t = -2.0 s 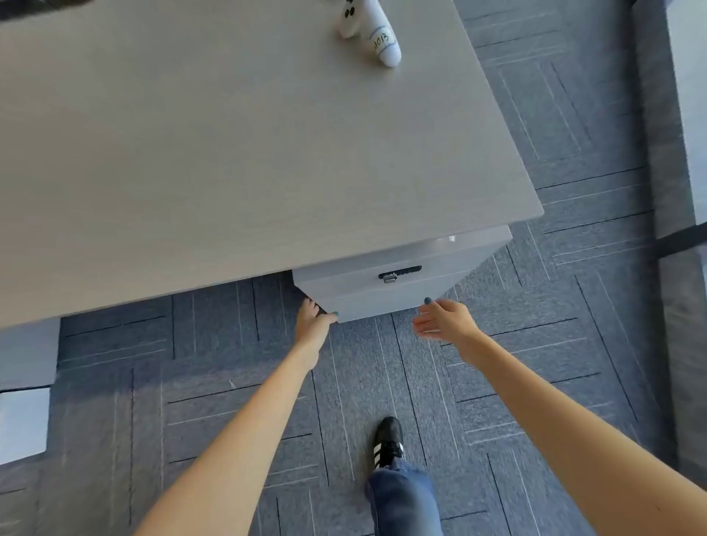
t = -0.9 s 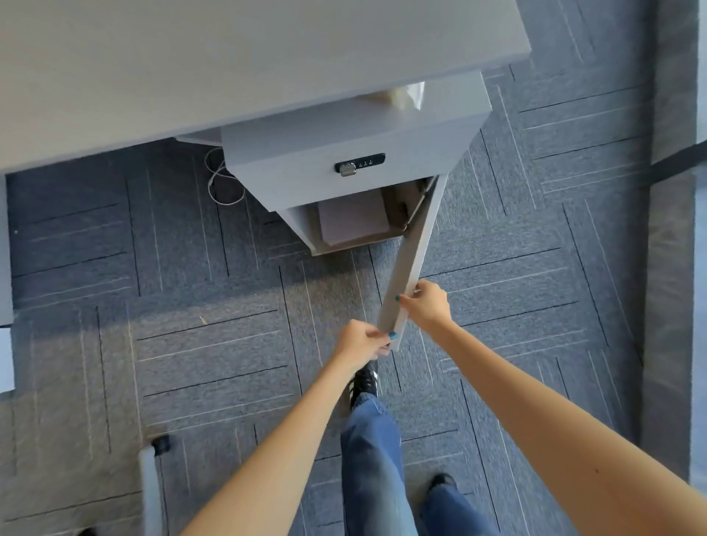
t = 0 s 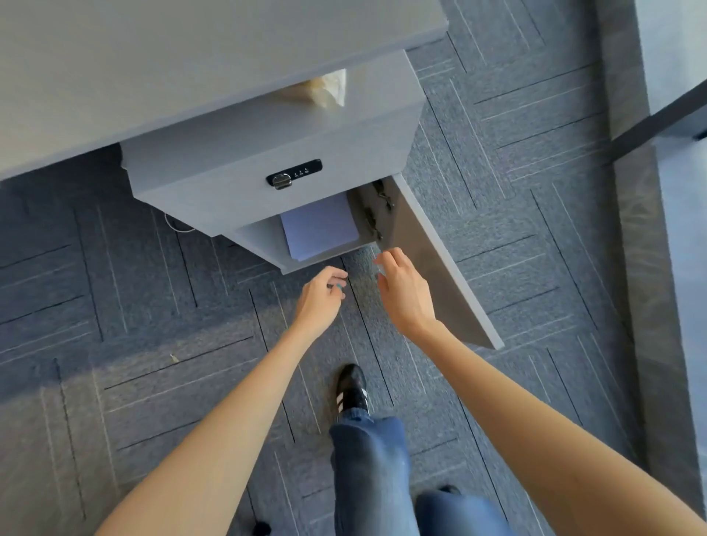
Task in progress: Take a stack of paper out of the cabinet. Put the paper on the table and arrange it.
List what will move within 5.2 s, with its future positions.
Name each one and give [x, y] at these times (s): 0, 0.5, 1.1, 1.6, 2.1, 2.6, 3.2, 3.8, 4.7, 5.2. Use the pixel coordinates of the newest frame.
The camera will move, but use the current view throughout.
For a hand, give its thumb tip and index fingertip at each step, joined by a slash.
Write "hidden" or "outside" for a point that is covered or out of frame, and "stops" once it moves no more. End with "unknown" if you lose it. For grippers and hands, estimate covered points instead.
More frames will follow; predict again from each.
stack of white paper: [319, 227] [319, 227] [316, 222] [317, 218] [319, 228] [322, 240] [327, 348] hidden hidden hidden
left hand: [334, 286]/[347, 278] [314, 247]/[321, 241] [307, 239]/[278, 243] [309, 233]/[305, 231] [301, 247]/[292, 238] [305, 264]/[294, 252] [299, 388]/[286, 363] outside/[88, 425] unknown
right hand: [390, 275]/[382, 263] [354, 238]/[352, 233] [340, 231]/[352, 227] [350, 234]/[350, 227] [340, 236]/[341, 229] [353, 247]/[359, 235] [386, 361]/[382, 346] [370, 440]/[344, 386] outside outside

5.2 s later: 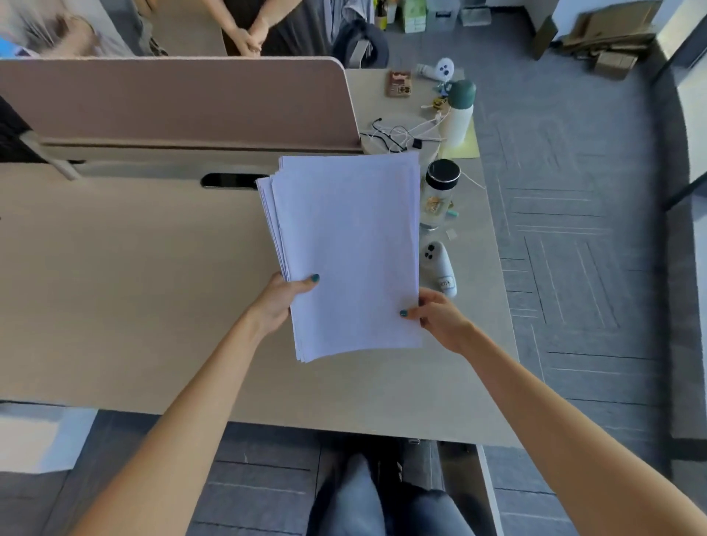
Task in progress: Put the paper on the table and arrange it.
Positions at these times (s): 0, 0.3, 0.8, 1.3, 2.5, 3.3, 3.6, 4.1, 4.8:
stack of white paper: [349, 254] [344, 240] [336, 258] [334, 264] [336, 264] [335, 266] [335, 257] [309, 244] [303, 265]
left hand: [321, 277]/[318, 264] [309, 266]/[309, 253] [298, 271]/[294, 242] [299, 254]/[298, 234] [301, 250]/[309, 235] [301, 261]/[316, 243] [308, 242]/[310, 224] [279, 224]/[283, 205] [279, 222]/[275, 225]
right hand: [407, 323]/[391, 301] [380, 278]/[375, 267] [363, 280]/[362, 258] [367, 268]/[362, 232] [380, 236]/[380, 197] [368, 265]/[355, 236] [363, 245]/[355, 231] [329, 225]/[328, 216] [340, 234]/[342, 232]

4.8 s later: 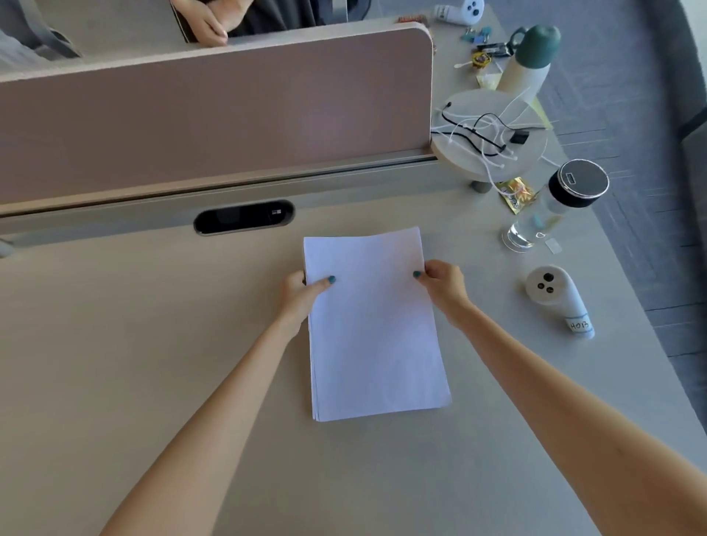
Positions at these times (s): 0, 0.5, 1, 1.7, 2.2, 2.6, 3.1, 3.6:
left hand: [334, 278]/[328, 282] [307, 293]/[302, 289] [320, 373]/[322, 337] [338, 424]/[319, 382] [330, 425]/[325, 387] [343, 430]/[318, 388] [355, 352]/[347, 313] [352, 353]/[347, 321]
right hand: [421, 278]/[432, 281] [425, 288]/[423, 275] [431, 363]/[434, 328] [435, 405]/[440, 355] [437, 405]/[438, 363] [423, 409]/[437, 357] [389, 347]/[388, 310] [380, 348]/[377, 314]

